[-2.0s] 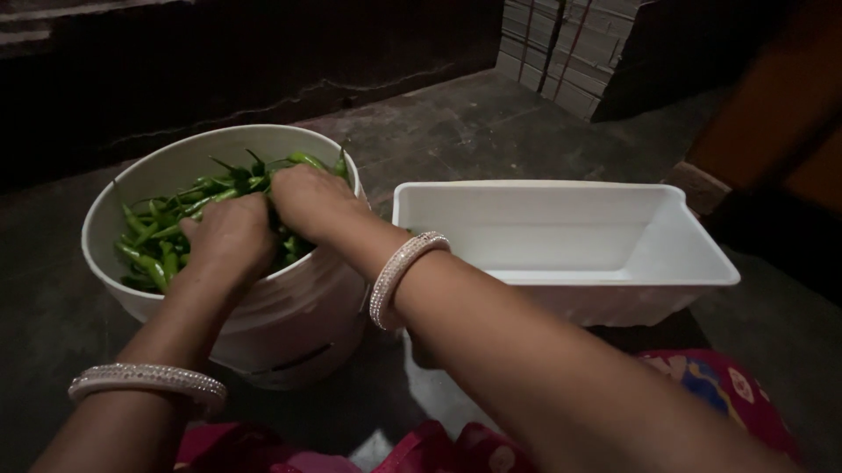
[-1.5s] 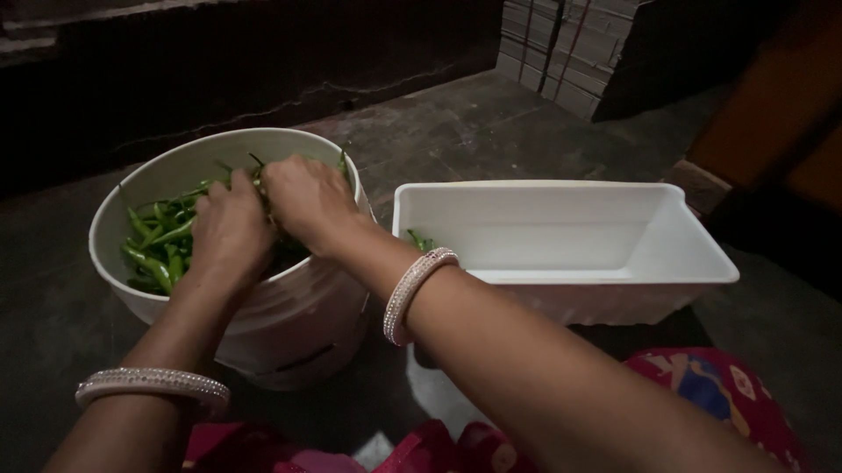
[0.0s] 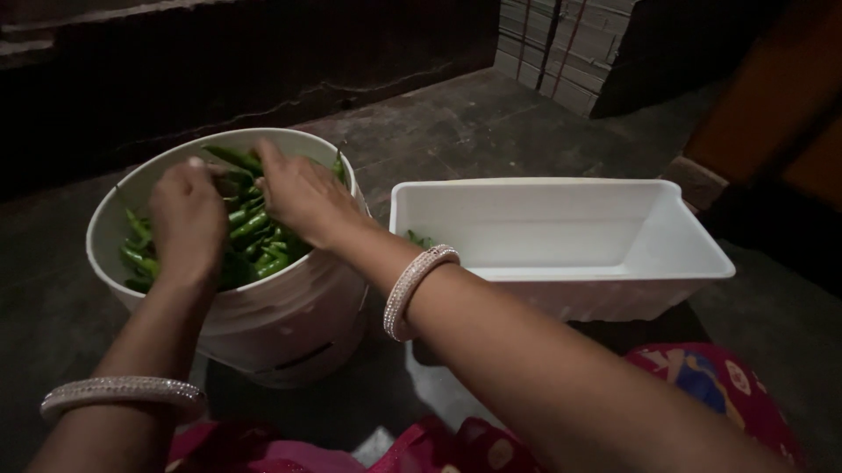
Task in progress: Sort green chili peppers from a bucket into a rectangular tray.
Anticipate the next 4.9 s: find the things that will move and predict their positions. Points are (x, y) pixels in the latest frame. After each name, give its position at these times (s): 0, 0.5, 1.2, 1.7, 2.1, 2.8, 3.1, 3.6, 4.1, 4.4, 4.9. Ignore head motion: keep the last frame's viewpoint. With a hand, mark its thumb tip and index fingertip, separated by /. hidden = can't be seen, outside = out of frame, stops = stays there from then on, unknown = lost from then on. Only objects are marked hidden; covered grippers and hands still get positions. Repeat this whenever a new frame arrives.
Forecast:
bunch of green chili peppers: (245, 166) (252, 166) (249, 166) (244, 177) (260, 156) (240, 174) (238, 170) (246, 167) stops
left hand: (190, 158)/(218, 177) (271, 232)/(263, 221) (211, 169)/(215, 171) (202, 150)/(205, 150) (247, 189)/(248, 159) (225, 185)/(197, 146) (187, 150)/(204, 160) (256, 232)/(243, 226) (273, 245)/(257, 235) (272, 238)/(258, 235) (225, 183)/(218, 172)
right hand: (254, 177)/(262, 157) (250, 171)/(277, 173) (262, 175)/(272, 158) (253, 196)/(252, 172) (245, 165)/(254, 144) (260, 189)/(224, 134) (270, 173)/(257, 153) (264, 174)/(274, 165) (264, 176)/(275, 167) (266, 177)/(277, 171) (268, 180)/(273, 164)

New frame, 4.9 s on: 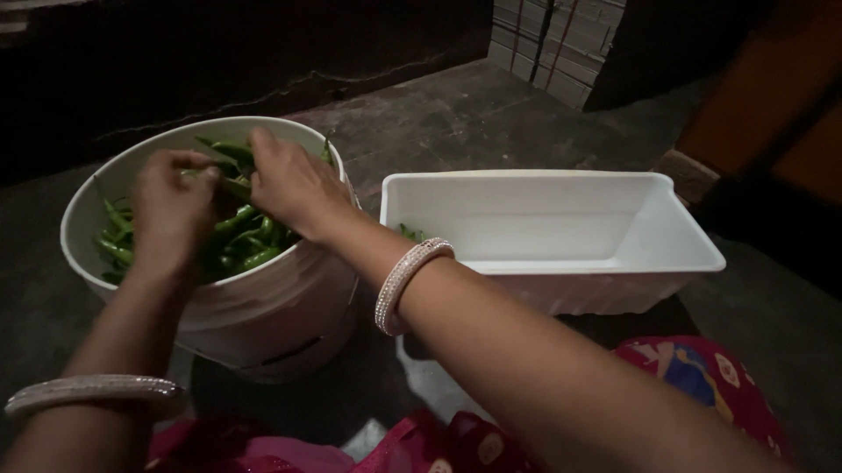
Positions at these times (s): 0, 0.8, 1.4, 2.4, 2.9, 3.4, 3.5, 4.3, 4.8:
bunch of green chili peppers: (238, 163) (240, 159) (238, 159) (248, 151) (251, 135) (262, 138) (263, 134) (268, 130) (278, 125)
left hand: (213, 174)/(206, 163) (172, 159)/(200, 167) (227, 218)/(228, 218) (231, 182)/(233, 169) (230, 189)/(210, 180) (235, 149)/(220, 147) (227, 142)/(226, 129) (218, 169)/(238, 139) (217, 173)/(236, 150)
right hand: (259, 172)/(263, 155) (247, 172)/(248, 156) (248, 176)/(257, 160) (254, 173)/(262, 169) (228, 152)/(258, 150) (231, 146)/(261, 156) (238, 134)/(249, 158) (256, 110)/(272, 136) (267, 112)/(274, 146)

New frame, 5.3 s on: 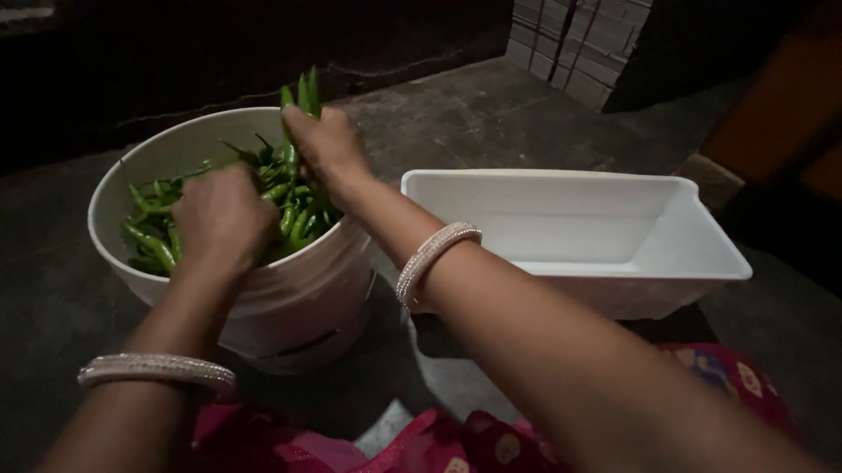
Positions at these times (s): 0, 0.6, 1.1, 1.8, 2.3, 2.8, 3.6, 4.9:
bunch of green chili peppers: (301, 113) (303, 115) (308, 116) (299, 120) (286, 124) (297, 119) (309, 121) (490, 113)
left hand: (258, 211)/(250, 208) (250, 226)/(234, 210) (235, 206)/(230, 211) (251, 163)/(244, 149) (274, 133)/(272, 136) (313, 144)/(293, 144) (284, 162)/(263, 148) (437, 138)/(406, 103)
right hand: (287, 107)/(291, 141) (283, 119)/(290, 151) (283, 122)/(296, 155) (271, 130)/(284, 145) (273, 122)/(268, 144) (281, 132)/(276, 139) (275, 106)/(284, 123) (421, 71)/(415, 82)

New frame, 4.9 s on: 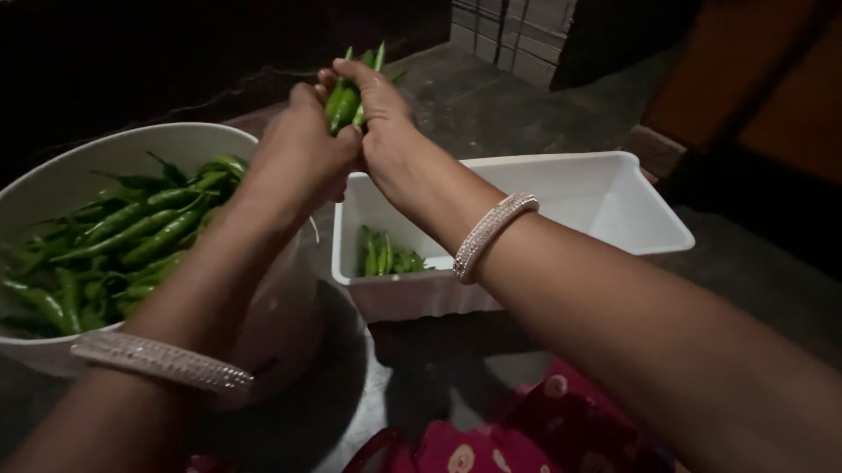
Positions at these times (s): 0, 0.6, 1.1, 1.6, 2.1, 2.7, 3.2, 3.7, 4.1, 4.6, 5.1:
bunch of green chili peppers: (350, 100) (396, 188) (395, 200) hidden hidden (398, 227) stops
left hand: (352, 130)/(317, 95) (385, 209)/(381, 193) (391, 237)/(381, 230) (388, 248)/(377, 239) (391, 251)/(378, 244) (379, 173)/(369, 168) (263, 116)/(246, 73) (170, 209)/(159, 176) (178, 233)/(175, 219) (164, 240)/(161, 229) (185, 234)/(173, 196)
right hand: (336, 59)/(332, 71) (376, 170)/(379, 171) (351, 202)/(344, 216) (368, 200)/(360, 215) (374, 195)/(362, 216) (369, 130)/(356, 152) (255, 63)/(241, 94) (170, 193)/(190, 216) (183, 218)/(189, 212) (177, 226)/(196, 201) (184, 211)/(187, 204)

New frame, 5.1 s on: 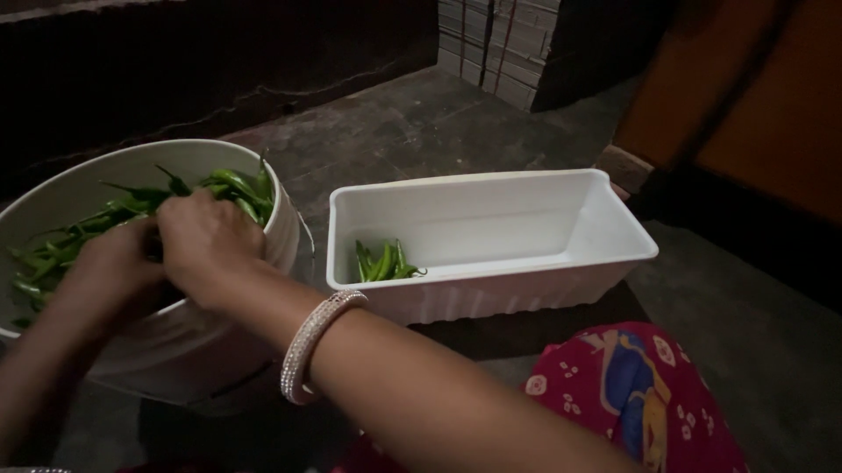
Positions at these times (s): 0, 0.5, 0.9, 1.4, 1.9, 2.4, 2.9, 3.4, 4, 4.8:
bunch of green chili peppers: hidden hidden (122, 191) (132, 183) (144, 197) (147, 201) (157, 200) (160, 195) (134, 201) (135, 190)
left hand: (182, 267)/(171, 230) (165, 254)/(158, 240) (136, 218)/(124, 228) (145, 251)/(119, 242) (151, 277)/(136, 278) (153, 272)/(148, 270) (181, 270)/(181, 253) (189, 275)/(179, 267) (104, 212)/(114, 221) (109, 233)/(117, 232)
right hand: (182, 248)/(186, 241) (159, 220)/(161, 198) (131, 252)/(141, 213) (170, 207)/(174, 196) (180, 222)/(182, 208) (167, 243)/(185, 217) (170, 237)/(192, 217) (169, 235)/(196, 207) (157, 222)/(160, 198) (153, 214)/(162, 191)

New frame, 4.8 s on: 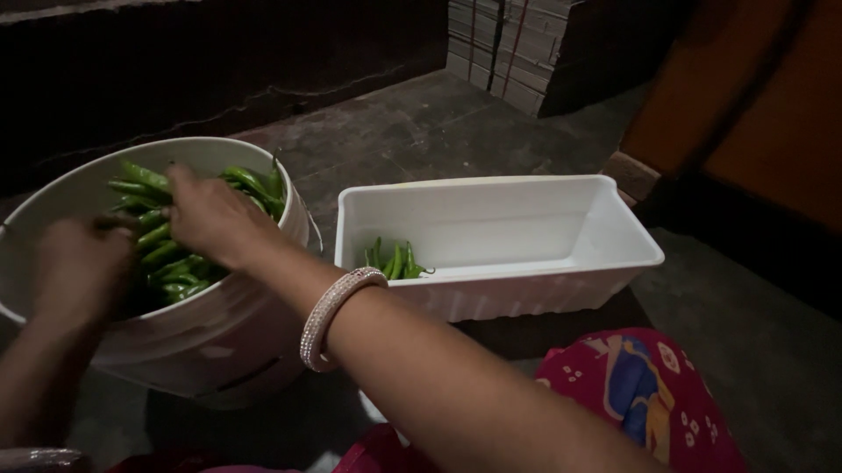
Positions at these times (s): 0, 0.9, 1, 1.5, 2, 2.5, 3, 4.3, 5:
bunch of green chili peppers: (150, 185) (153, 195) (154, 194) (162, 201) (191, 161) (181, 155) (153, 174) (121, 182) (143, 196)
left hand: (123, 227)/(130, 227) (131, 256)/(109, 246) (131, 254)/(117, 254) (148, 229)/(122, 265) (137, 204)/(136, 192) (131, 207)/(125, 200) (151, 201)/(128, 192) (103, 178)/(100, 165) (109, 178)/(119, 172)
right hand: (167, 209)/(175, 187) (166, 216)/(186, 203) (172, 218)/(188, 205) (160, 220)/(193, 234) (165, 161)/(204, 196) (168, 162)/(186, 170) (168, 178)/(173, 151) (129, 187)/(136, 170) (134, 156)/(157, 157)

